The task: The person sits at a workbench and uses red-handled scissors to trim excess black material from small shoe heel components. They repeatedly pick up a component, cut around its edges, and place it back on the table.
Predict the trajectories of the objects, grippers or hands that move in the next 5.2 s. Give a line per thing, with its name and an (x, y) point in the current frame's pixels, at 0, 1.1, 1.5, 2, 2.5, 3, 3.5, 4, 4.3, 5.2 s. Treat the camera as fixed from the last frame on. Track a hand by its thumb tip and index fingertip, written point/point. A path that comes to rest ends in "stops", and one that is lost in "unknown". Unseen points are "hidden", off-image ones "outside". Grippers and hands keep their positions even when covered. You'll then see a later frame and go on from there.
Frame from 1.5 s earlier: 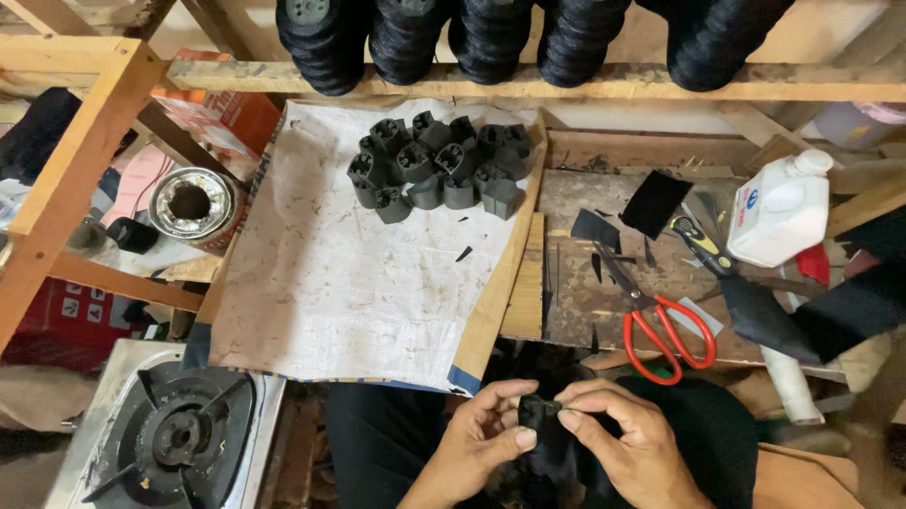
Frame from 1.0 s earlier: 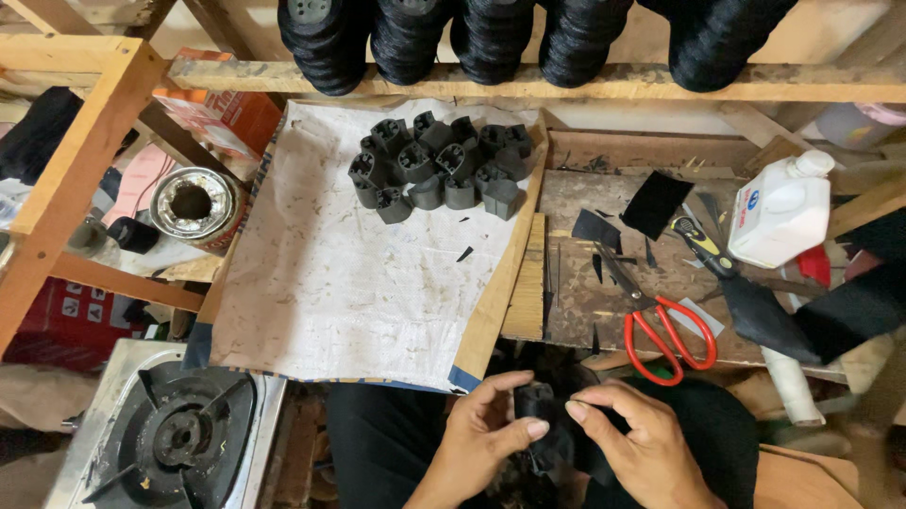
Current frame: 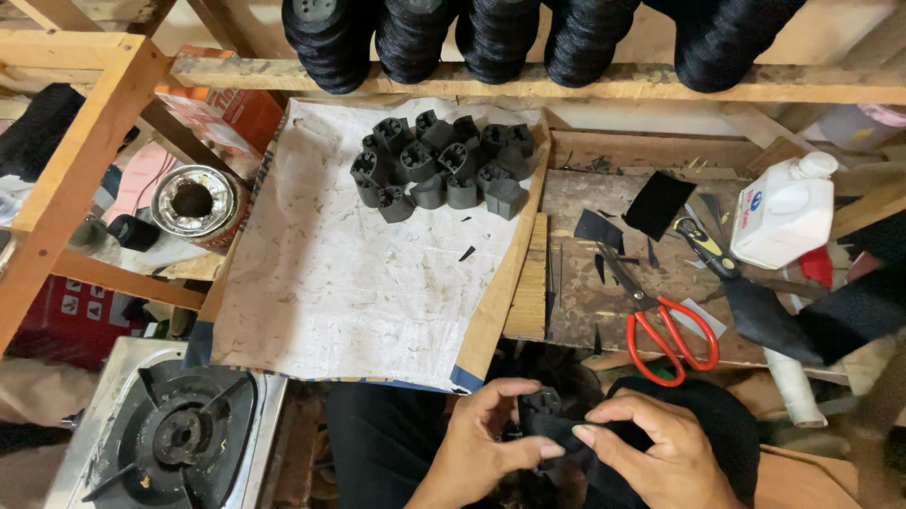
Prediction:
black fabric-covered shoe heel: (544, 423) (552, 426) (542, 431) (539, 439) (534, 436) (536, 431) (520, 417) (501, 389) (491, 372) (492, 362)
red-handled scissors: (653, 312) (653, 312) (653, 312) (653, 312) (653, 312) (653, 312) (653, 312) (647, 306) (652, 316) (558, 464)
small black fabric scrap: (599, 229) (599, 229) (599, 229) (599, 229) (599, 229) (599, 229) (599, 229) (599, 229) (595, 241) (561, 291)
left hand: (550, 453)/(539, 393) (560, 461)/(543, 390) (545, 443)/(524, 386) (532, 465)/(532, 411) (526, 441)/(531, 404) (544, 455)/(529, 389) (503, 422)/(505, 384) (479, 384)/(478, 350) (472, 378)/(463, 342) (480, 369)/(470, 333)
right hand: (585, 437)/(594, 422) (572, 424)/(581, 414) (584, 440)/(596, 432) (580, 442)/(584, 431) (564, 440)/(570, 432) (558, 432)/(567, 420) (617, 373)/(627, 360) (654, 353)/(678, 323) (672, 360)/(671, 335) (550, 497)/(531, 484)

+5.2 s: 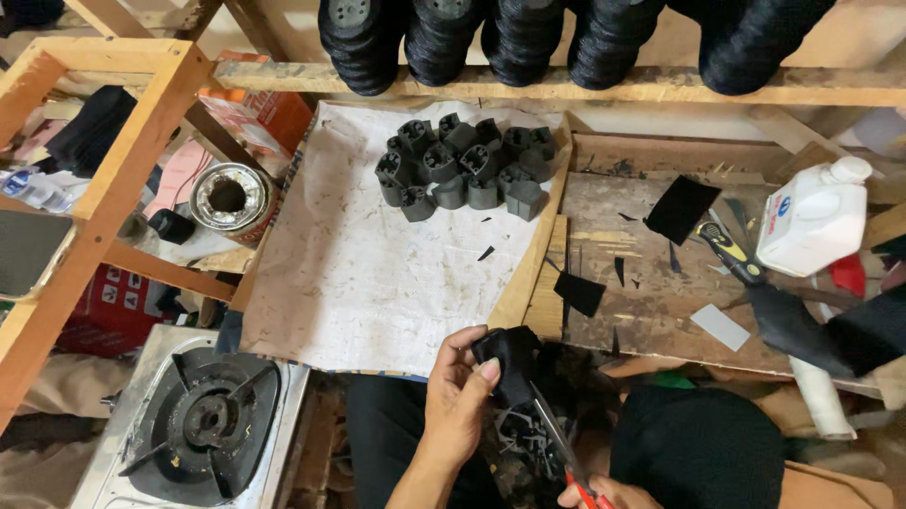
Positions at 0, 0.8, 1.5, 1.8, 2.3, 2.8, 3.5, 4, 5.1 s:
black fabric-covered shoe heel: (508, 361) (507, 373) (505, 374) (503, 374) (502, 373) (515, 384) (515, 382) (516, 381) (515, 347)
red-handled scissors: (572, 467) (565, 464) (566, 464) (566, 468) (563, 466) (559, 454) (562, 456) (564, 456) (625, 336)
left hand: (496, 366)/(487, 331) (505, 377)/(495, 341) (503, 380)/(494, 344) (501, 379)/(492, 342) (500, 379)/(491, 341) (514, 390)/(504, 348) (515, 387)/(506, 345) (514, 387)/(506, 345) (504, 341)/(505, 305)
right hand: (563, 499)/(544, 485) (564, 505)/(552, 489) (574, 499)/(559, 493) (572, 502)/(553, 491) (562, 494)/(542, 489) (566, 482)/(550, 486) (566, 486)/(555, 476) (572, 478)/(558, 472) (617, 361)/(611, 370)

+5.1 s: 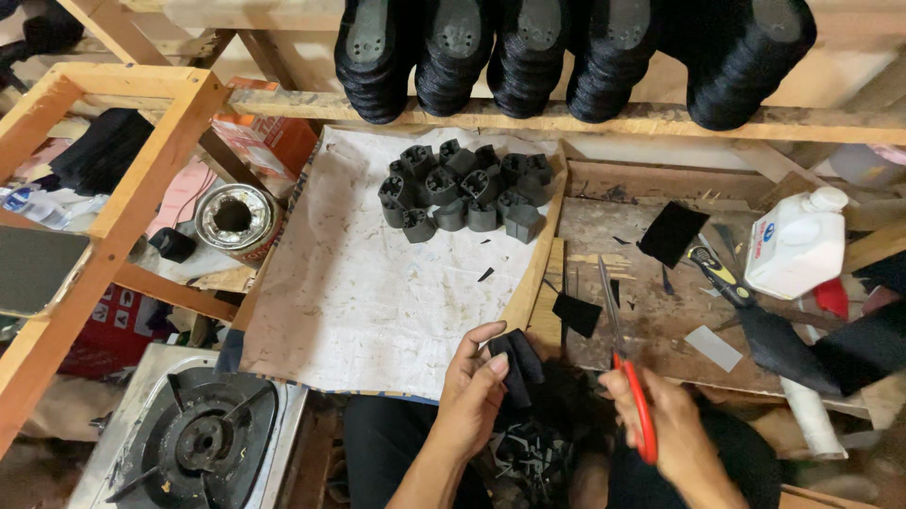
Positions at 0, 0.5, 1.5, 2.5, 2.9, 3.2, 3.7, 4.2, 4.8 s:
black fabric-covered shoe heel: (515, 366) (493, 384) (507, 402) (488, 385) (496, 395) (499, 395) (490, 398) (483, 396) (502, 413)
red-handled scissors: (621, 356) (644, 312) (589, 443) (584, 450) (575, 441) (588, 450) (583, 454) (582, 453) (574, 442)
left hand: (504, 360)/(505, 325) (481, 368)/(494, 339) (520, 424)/(494, 354) (518, 412)/(451, 343) (532, 424)/(466, 346) (532, 422)/(486, 359) (519, 416)/(492, 367) (506, 408)/(487, 367) (530, 432)/(514, 390)
right hand: (615, 381)/(608, 390) (646, 348)/(668, 329) (596, 495)/(603, 435) (586, 504)/(592, 441) (577, 492)/(588, 429) (588, 491)/(592, 445) (588, 499)/(591, 456) (591, 499)/(594, 453) (564, 496)/(586, 419)

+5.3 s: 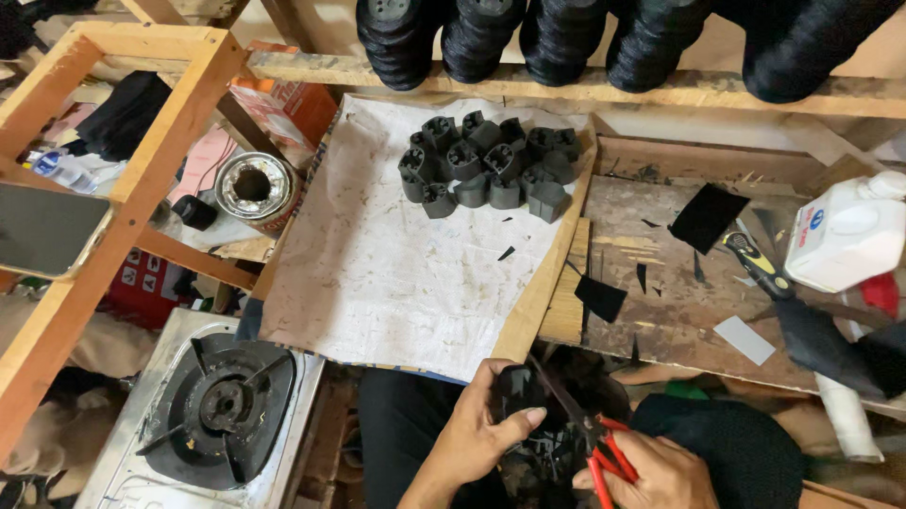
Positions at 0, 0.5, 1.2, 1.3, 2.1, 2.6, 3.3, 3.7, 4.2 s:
black fabric-covered shoe heel: (517, 393) (505, 376) (517, 393) (513, 388) (504, 391) (504, 401) (539, 423) (509, 384) (507, 387)
red-handled scissors: (593, 433) (589, 439) (587, 444) (600, 439) (683, 322) (622, 396) (594, 380) (583, 445) (610, 430)
left hand: (539, 413)/(524, 376) (527, 402)/(508, 351) (537, 421)/(524, 369) (532, 418)/(519, 367) (500, 400)/(518, 363) (507, 408)/(517, 384) (548, 430)/(536, 384) (521, 396)/(494, 345) (526, 398)/(497, 350)
right hand: (596, 467)/(606, 434) (584, 490)/(600, 430) (591, 473)/(597, 436) (595, 469)/(603, 434) (676, 354)/(709, 347) (610, 432)/(632, 402) (595, 418)/(615, 386) (573, 488)/(592, 435) (594, 472)/(610, 453)

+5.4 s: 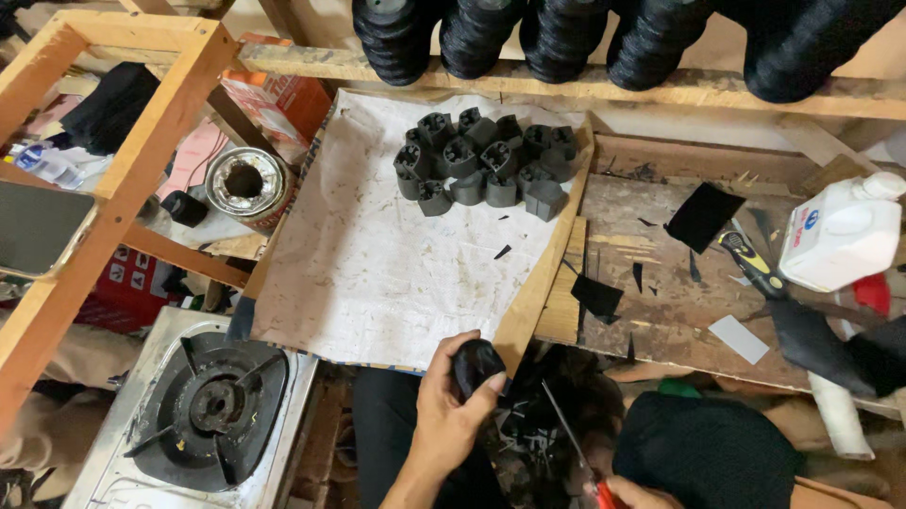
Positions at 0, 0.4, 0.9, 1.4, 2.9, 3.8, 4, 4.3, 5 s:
black fabric-covered shoe heel: (477, 369) (502, 396) (501, 401) (493, 401) (494, 406) (494, 400) (502, 408) (495, 406) (494, 415)
red-handled scissors: (593, 478) (573, 445) (579, 454) (585, 463) stops
left hand: (500, 382)/(481, 340) (526, 410)/(505, 361) (528, 416)/(508, 364) (511, 417)/(492, 376) (520, 429)/(508, 384) (498, 414)/(492, 377) (510, 423)/(502, 384) (497, 417)/(498, 384) (496, 419)/(504, 391)
right hand: (572, 494)/(583, 451) (559, 488)/(580, 433) (573, 497)/(588, 442) (588, 503)/(591, 453) (595, 499)/(595, 450) (598, 505)/(596, 462) (595, 506)/(599, 470) (593, 508)/(601, 474) outside/(604, 458)

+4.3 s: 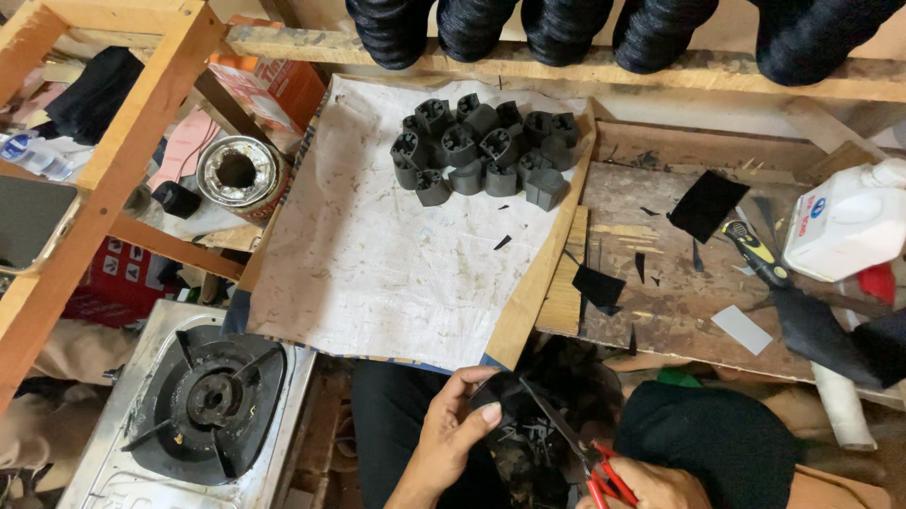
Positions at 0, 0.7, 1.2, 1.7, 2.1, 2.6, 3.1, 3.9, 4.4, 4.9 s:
black fabric-covered shoe heel: (495, 399) (494, 407) (500, 402) (490, 381) (503, 415) (514, 423) (505, 426) (510, 435) (508, 416) (512, 414)
red-handled scissors: (590, 458) (589, 455) (606, 455) (589, 463) (581, 455) (581, 452) (587, 463) (584, 465) (603, 451) (617, 397)
left hand: (498, 409)/(498, 376) (497, 411)/(504, 383) (486, 401)/(503, 379) (477, 390)/(478, 360) (504, 420)/(508, 386) (509, 425)/(517, 396) (482, 415)/(514, 405) (491, 411)/(526, 429) (493, 418)/(511, 389) (533, 439)/(521, 380)
right hand: (592, 497)/(601, 463) (597, 503)/(603, 448) (601, 489)/(600, 455) (601, 499)/(596, 461) (580, 498)/(591, 448) (582, 499)/(588, 439) outside/(601, 466) (596, 506)/(597, 456) (604, 493)/(611, 456) (608, 430)/(633, 396)

